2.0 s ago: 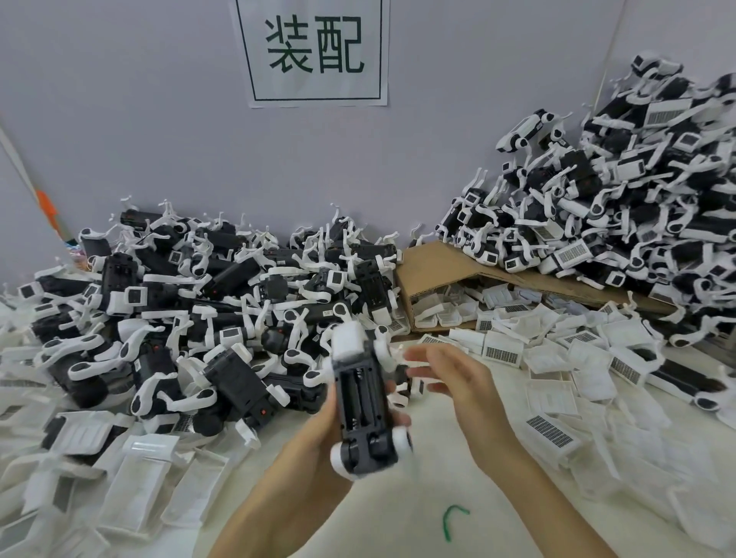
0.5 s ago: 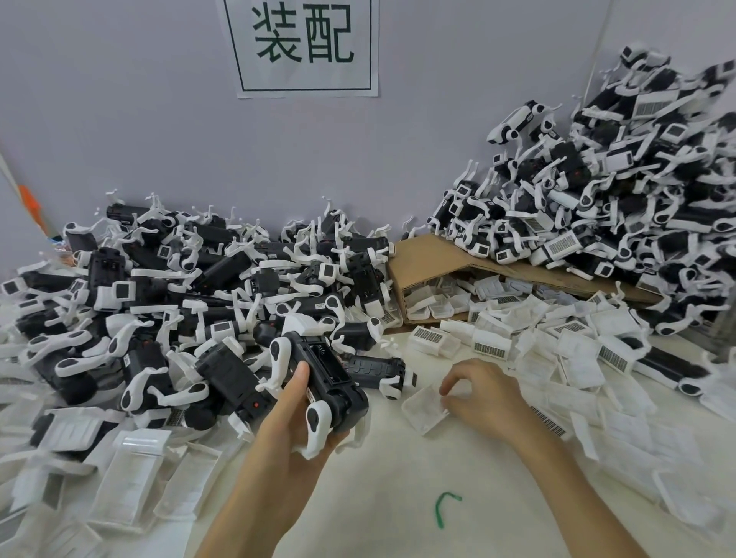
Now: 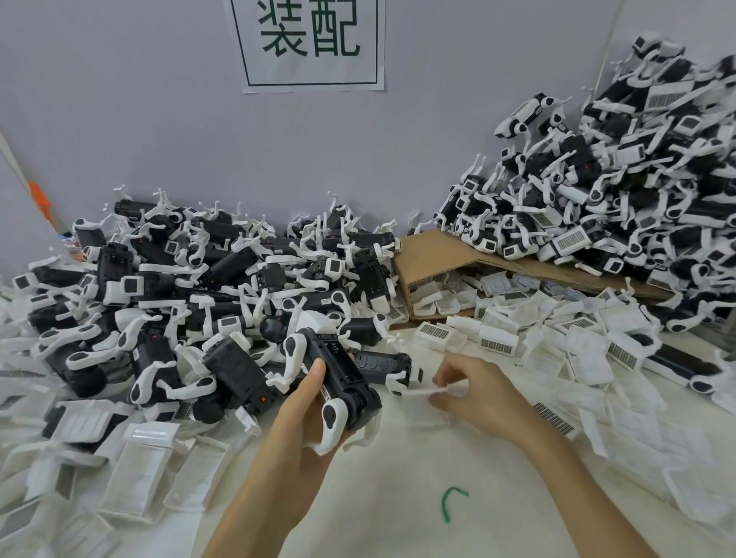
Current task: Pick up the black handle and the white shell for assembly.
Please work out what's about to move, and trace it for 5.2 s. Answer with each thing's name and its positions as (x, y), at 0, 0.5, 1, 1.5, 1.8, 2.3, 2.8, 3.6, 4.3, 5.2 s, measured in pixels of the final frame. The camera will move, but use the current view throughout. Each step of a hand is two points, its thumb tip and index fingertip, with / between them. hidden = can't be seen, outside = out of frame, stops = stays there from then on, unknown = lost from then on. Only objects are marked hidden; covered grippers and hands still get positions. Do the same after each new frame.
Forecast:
black handle with white legs: (338, 382) (363, 392) (357, 388) (351, 387) (343, 380) (358, 375) (370, 376) (376, 382) (375, 391) hidden
white shell with grid panel: (428, 399) (383, 367) (380, 352) (357, 367) (350, 367) (362, 363) (372, 382) (378, 398) (375, 404) hidden
left hand: (328, 360)/(330, 334) (379, 384)/(373, 379) (361, 379)/(378, 381) (348, 374)/(367, 378) (342, 371)/(360, 374) (346, 365)/(374, 371) (394, 405)/(389, 370) (402, 417)/(403, 387) (404, 421)/(399, 393) unknown
right hand: (428, 394)/(439, 387) (401, 377)/(376, 342) (401, 370)/(378, 336) (377, 391)/(357, 352) (368, 395)/(350, 352) (389, 350)/(367, 339) (374, 373)/(360, 370) (375, 376)/(356, 374) (377, 378)/(367, 394) unknown

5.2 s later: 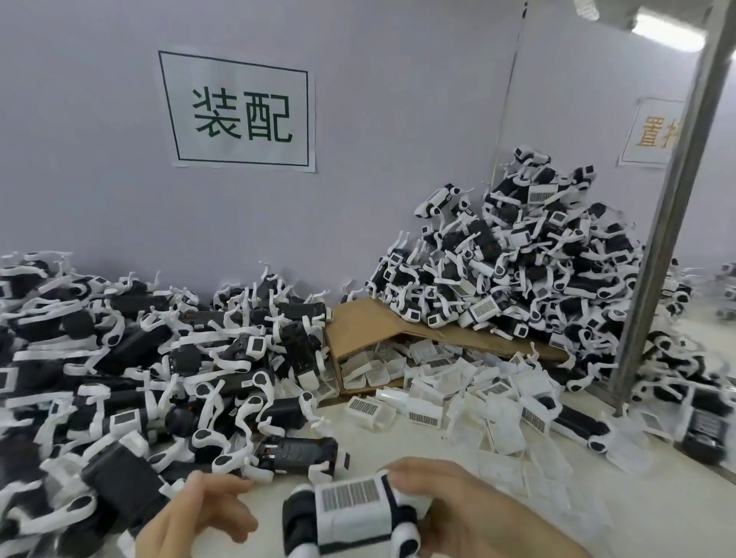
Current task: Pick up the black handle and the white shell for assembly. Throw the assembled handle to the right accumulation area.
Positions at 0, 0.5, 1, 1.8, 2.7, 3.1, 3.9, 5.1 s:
black handle with white legs: (299, 454) (299, 454) (322, 430) (349, 401) (244, 475) (235, 471) (256, 472) (295, 475)
white shell with grid panel: (382, 416) (382, 416) (382, 416) (382, 416) (382, 416) (382, 416) (373, 431) (324, 449)

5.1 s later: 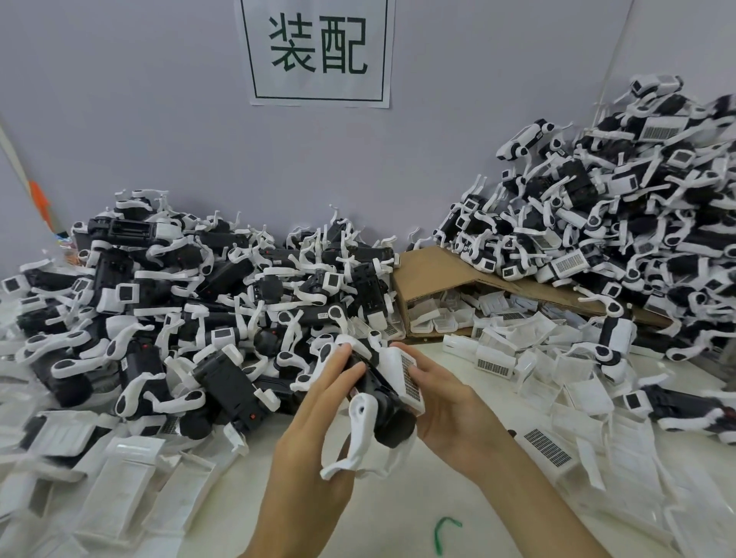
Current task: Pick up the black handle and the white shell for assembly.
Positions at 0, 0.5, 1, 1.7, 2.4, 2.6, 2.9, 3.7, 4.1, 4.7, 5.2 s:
black handle with white legs: (377, 397) (380, 410) (396, 412) (390, 413) (386, 417) (386, 419) (389, 413) (364, 404) (365, 383) (389, 389) (373, 389)
white shell with grid panel: (403, 379) (405, 399) (405, 395) (405, 390) (392, 399) (391, 403) (393, 396) (356, 384) (373, 372) (396, 376) (380, 386)
left hand: (353, 430)/(363, 359) (378, 438)/(366, 378) (391, 447)/(392, 399) (386, 449)/(388, 399) (379, 451)/(383, 389) (379, 445)/(400, 395) (371, 438)/(391, 390) (346, 429)/(365, 385) (334, 402)/(358, 383) (344, 448)/(386, 397) (367, 414)/(383, 392)
right hand: (401, 367)/(380, 344) (378, 386)/(387, 389) (381, 382)/(352, 372) (390, 369)/(370, 340) (387, 355)/(356, 339) (394, 356)/(355, 342) (386, 375)/(360, 347) (371, 375)/(336, 398) (384, 362)/(344, 365) (380, 369)/(355, 385) (363, 383)/(350, 388)

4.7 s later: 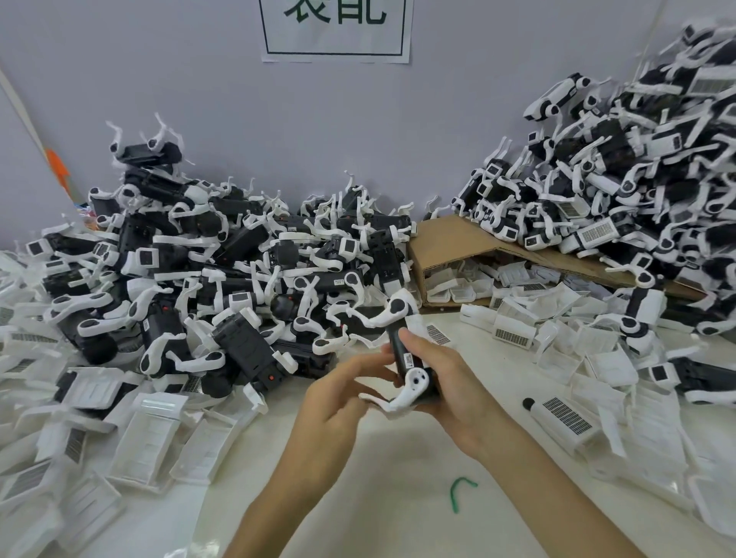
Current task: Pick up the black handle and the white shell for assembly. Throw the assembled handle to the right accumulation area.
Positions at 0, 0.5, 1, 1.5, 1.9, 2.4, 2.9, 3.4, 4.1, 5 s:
black handle with white legs: (409, 351) (392, 350) (383, 355) (336, 328) (152, 347) outside stops
white shell with grid panel: (419, 336) (400, 347) (395, 352) (434, 327) (424, 333) (413, 344) (412, 349) (401, 349) (385, 360) (407, 347)
black handle with white legs: (250, 351) (250, 351) (250, 351) (250, 351) (250, 351) (250, 351) (274, 370) (296, 369) (346, 361) (365, 359)
left hand: (362, 408)/(405, 360) (386, 376)/(402, 356) (391, 377)/(398, 364) (338, 338)/(347, 357) (107, 324)/(156, 337) (83, 266)/(117, 260) (271, 339)/(263, 327) (277, 336)/(283, 336) (304, 355)/(316, 366) (312, 349)/(323, 351)
right hand: (399, 332)/(373, 349) (382, 345)/(368, 351) (371, 361)/(368, 358) (415, 325)/(394, 324) (404, 335)/(391, 332) (389, 347)/(382, 345) (385, 353)/(382, 349) (377, 362)/(371, 353) (354, 384)/(348, 343) (390, 349)/(351, 353)

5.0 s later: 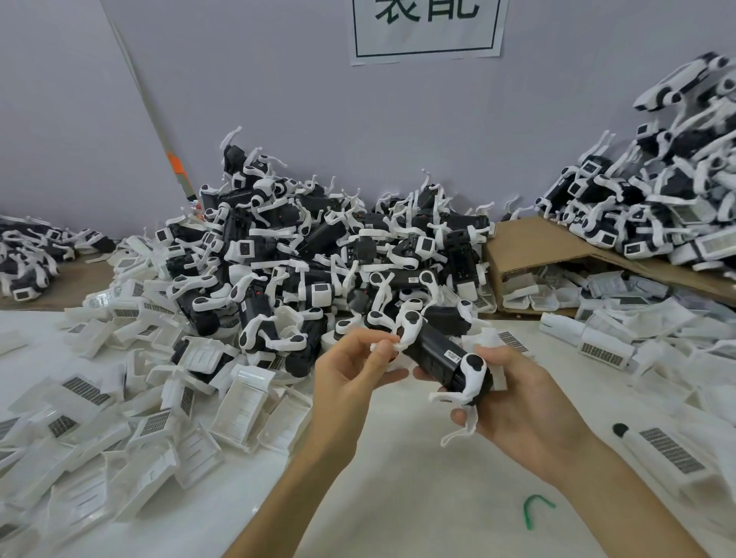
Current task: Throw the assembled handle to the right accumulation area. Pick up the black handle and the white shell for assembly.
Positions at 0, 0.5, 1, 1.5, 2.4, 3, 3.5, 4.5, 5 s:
white shell with grid panel: (488, 351) (496, 348) (485, 345) (458, 372) (451, 372) (451, 366) (454, 373) (430, 372) (449, 375)
black handle with white legs: (443, 358) (450, 343) (425, 354) (434, 373) (442, 371) (449, 367) (452, 370) (429, 369) (446, 369)
left hand: (391, 343)/(401, 345) (414, 353)/(431, 351) (408, 351)/(418, 345) (425, 367)/(422, 348) (428, 368)/(431, 352) (452, 380)/(450, 344) (456, 392)/(461, 354) (431, 358)/(448, 349) (470, 388)/(459, 358)
right hand: (469, 350)/(429, 350) (468, 364)/(451, 335) (456, 359)/(443, 318) (444, 356)/(416, 368) (458, 347)/(409, 350) (461, 343)/(417, 346) (462, 348)/(425, 349) (430, 378)/(415, 355) (460, 351)/(431, 358)

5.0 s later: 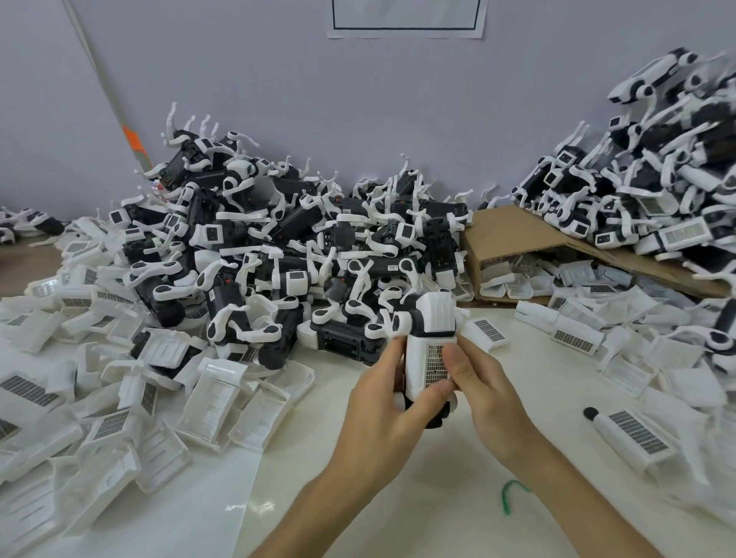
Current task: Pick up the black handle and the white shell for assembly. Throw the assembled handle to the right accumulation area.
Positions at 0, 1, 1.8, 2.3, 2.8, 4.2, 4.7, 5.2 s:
white shell with grid panel: (431, 366) (395, 371) (405, 426) hidden hidden hidden hidden hidden
black handle with white legs: (429, 360) (389, 359) (413, 428) hidden hidden hidden hidden hidden
black handle with white legs: (427, 309) (427, 309) (427, 309) (427, 309) (427, 309) (445, 351) (449, 348) (424, 368)
left hand: (453, 379)/(442, 348) (396, 377)/(396, 361) (375, 335)/(396, 365) unknown
right hand: (443, 341)/(412, 348) (441, 339)/(439, 359) (453, 416)/(435, 374) unknown

